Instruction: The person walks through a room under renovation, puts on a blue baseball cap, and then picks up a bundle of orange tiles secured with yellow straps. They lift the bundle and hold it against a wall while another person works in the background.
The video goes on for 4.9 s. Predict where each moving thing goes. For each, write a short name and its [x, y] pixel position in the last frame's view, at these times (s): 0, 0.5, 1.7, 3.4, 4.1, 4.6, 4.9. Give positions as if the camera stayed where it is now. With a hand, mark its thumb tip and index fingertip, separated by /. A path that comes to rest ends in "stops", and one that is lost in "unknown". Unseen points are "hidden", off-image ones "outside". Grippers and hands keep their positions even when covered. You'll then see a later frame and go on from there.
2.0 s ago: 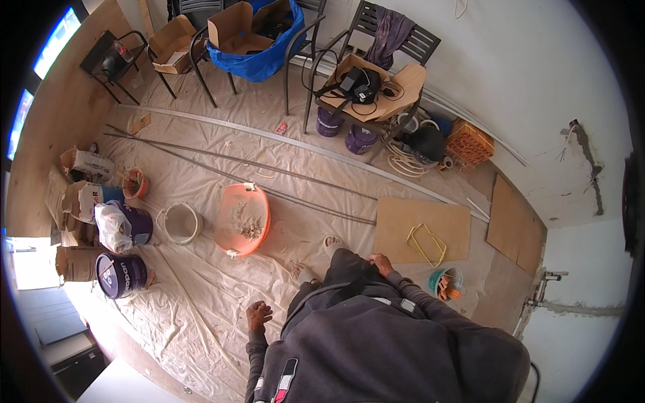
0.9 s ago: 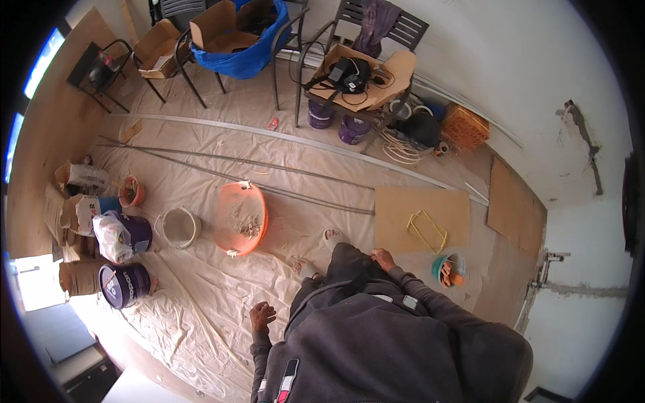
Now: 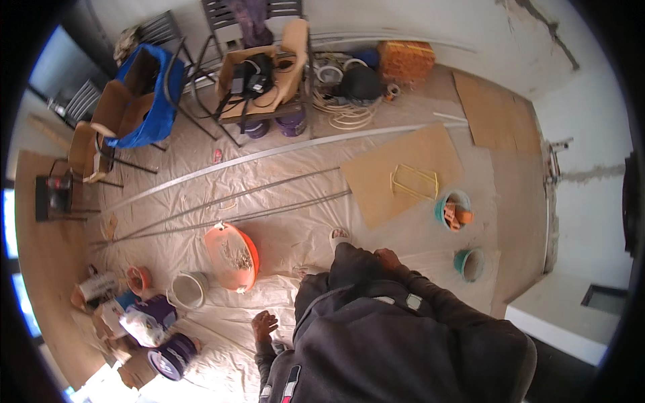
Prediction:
left hand: [267, 313]/[267, 312] [274, 269]/[275, 268] [299, 196]/[300, 196] [423, 78]/[422, 80] [451, 130]/[451, 131] [436, 114]/[433, 114] [436, 120]/[433, 122]
right hand: [374, 258]/[373, 258] [400, 262]/[396, 263] [396, 277]/[395, 275] [486, 174]/[484, 175] [502, 119]/[499, 119] [486, 98]/[483, 98] [480, 82]/[478, 82]

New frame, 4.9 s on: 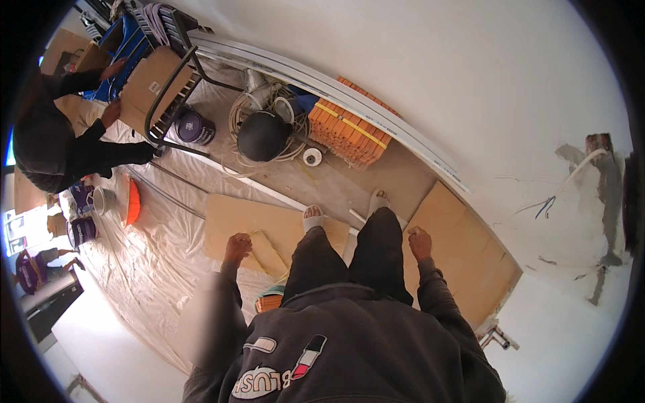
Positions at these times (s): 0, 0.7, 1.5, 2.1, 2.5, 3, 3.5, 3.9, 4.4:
bundle of long silver metal rails: [302, 78] [302, 78] [288, 71] [289, 75] [290, 76] [291, 72] [299, 76] [305, 83] [318, 79]
left hand: [250, 240]/[251, 238] [331, 222]/[327, 218] [396, 156]/[396, 160] [403, 140]/[404, 143] [401, 141]/[401, 143] [404, 146]/[406, 146] [398, 143]/[406, 142] [400, 142]/[406, 142] [410, 125]/[415, 124]
right hand: [413, 236]/[412, 232] [433, 157]/[434, 145] [432, 159]/[435, 150] [431, 165]/[430, 163] [432, 161]/[432, 163] [441, 162]/[437, 168] [448, 170]/[437, 173] [441, 175]/[431, 175] [441, 152]/[433, 143]

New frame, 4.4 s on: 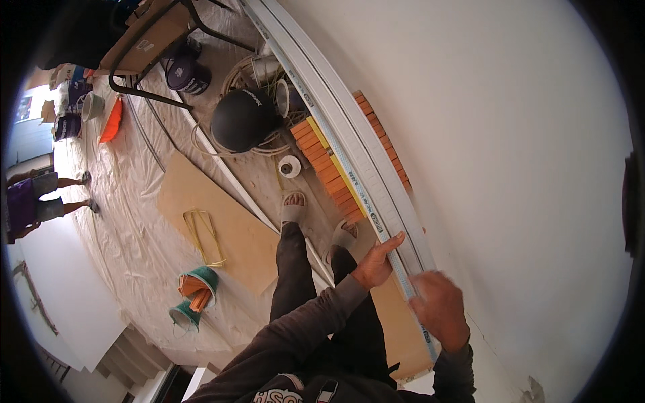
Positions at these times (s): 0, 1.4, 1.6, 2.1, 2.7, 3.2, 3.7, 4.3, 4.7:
bundle of long silver metal rails: [322, 89] [241, 57] [244, 57] [261, 71] [280, 77] [272, 68] [197, 17] stops
left hand: [403, 233]/[414, 227] [420, 238]/[435, 235] [418, 236]/[436, 235] [411, 234]/[417, 227] [413, 224]/[416, 219] [411, 224]/[412, 220] [387, 238]/[386, 229] [316, 222]/[320, 218] [310, 220]/[316, 217]
right hand: [411, 301]/[413, 282] [352, 322]/[355, 313] [395, 302]/[398, 285] [405, 277]/[429, 236] [406, 257]/[426, 225] [404, 246]/[414, 220] [293, 151]/[286, 134] [312, 108]/[317, 104] [328, 104]/[331, 102]

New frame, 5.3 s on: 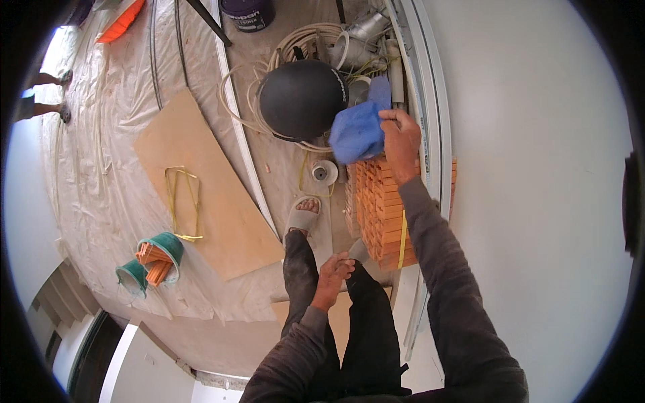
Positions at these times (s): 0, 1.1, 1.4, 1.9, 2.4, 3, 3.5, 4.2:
blue baseball cap: [360, 129] [296, 362] outside [585, 305] [339, 306] [217, 318] [214, 300] [215, 303]
left hand: [348, 262]/[348, 255] [239, 357]/[277, 316] [162, 286]/[196, 270] [211, 269]/[295, 249] [247, 296]/[295, 275] [192, 283]/[221, 258] [197, 279]/[216, 268] [199, 283]/[214, 274]
right hand: [388, 122]/[384, 116] [368, 293]/[339, 264] [552, 325]/[543, 247] [516, 263]/[513, 261] [389, 274]/[380, 264] [389, 264]/[386, 261] [386, 287]/[379, 273] [389, 252]/[388, 258]

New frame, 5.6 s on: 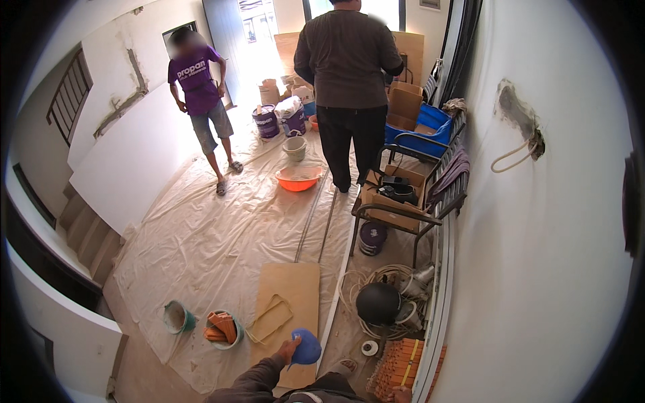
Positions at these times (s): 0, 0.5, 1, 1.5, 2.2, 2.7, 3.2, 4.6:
blue baseball cap: [305, 347] [310, 345] [310, 344] [314, 341] [342, 335] [399, 361] outside outside
left hand: [299, 336]/[304, 344] [307, 336]/[309, 341] [306, 334]/[309, 344] [310, 329]/[314, 337] [344, 324]/[342, 324] [408, 353]/[402, 348] outside outside
right hand: [394, 385]/[391, 390] [395, 387]/[392, 393] [397, 388]/[393, 394] [398, 392]/[394, 399] outside outside outside outside

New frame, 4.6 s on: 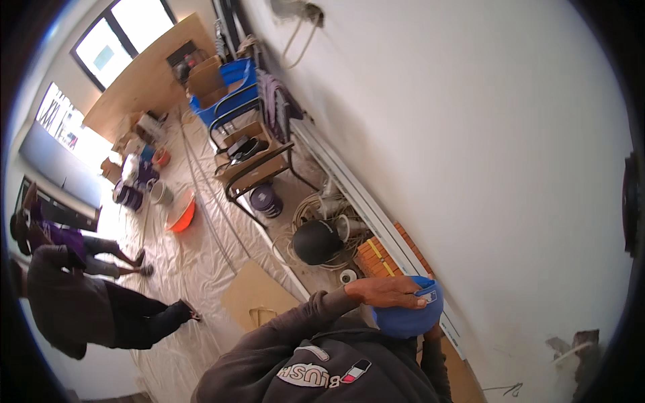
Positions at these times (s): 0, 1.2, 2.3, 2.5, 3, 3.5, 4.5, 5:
blue baseball cap: [408, 310] [375, 270] [392, 282] [382, 275] [370, 275] [294, 334] [299, 341] [293, 284]
left hand: [424, 303]/[420, 300] [306, 303]/[307, 307] [303, 309]/[305, 313] [339, 307]/[343, 306] [369, 302]/[370, 298] [303, 347]/[301, 345] [299, 352]/[298, 351] [288, 297]/[291, 296]
right hand: [433, 291]/[432, 280] [414, 293]/[408, 282] [415, 298]/[411, 298] [408, 297]/[402, 295] [403, 303]/[396, 302] [424, 308]/[421, 308] [426, 314]/[423, 315] [427, 323]/[424, 322]

